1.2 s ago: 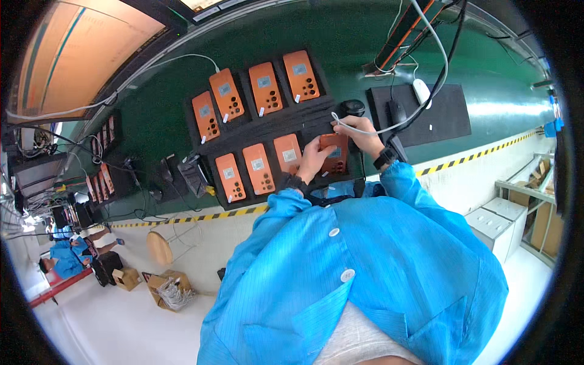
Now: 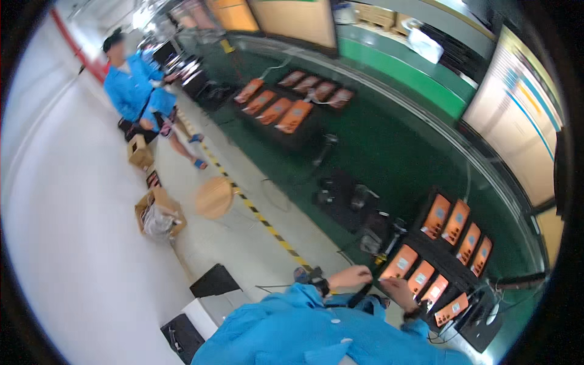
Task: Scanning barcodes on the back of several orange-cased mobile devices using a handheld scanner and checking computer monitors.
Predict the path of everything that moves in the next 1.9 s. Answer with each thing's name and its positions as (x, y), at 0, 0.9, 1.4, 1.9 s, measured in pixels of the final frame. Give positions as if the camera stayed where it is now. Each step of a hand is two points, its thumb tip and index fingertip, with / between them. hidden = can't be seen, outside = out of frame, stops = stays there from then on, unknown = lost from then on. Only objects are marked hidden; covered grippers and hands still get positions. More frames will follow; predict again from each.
white USB cable: (321, 102) (353, 111) (355, 117) (372, 141)
left hand: (370, 275)/(369, 274) (228, 187)/(232, 191) (273, 112)/(275, 111) (293, 118)/(301, 100)
right hand: (387, 281)/(385, 283) (321, 107)/(326, 114) (324, 106)/(327, 110) (328, 163)/(336, 166)

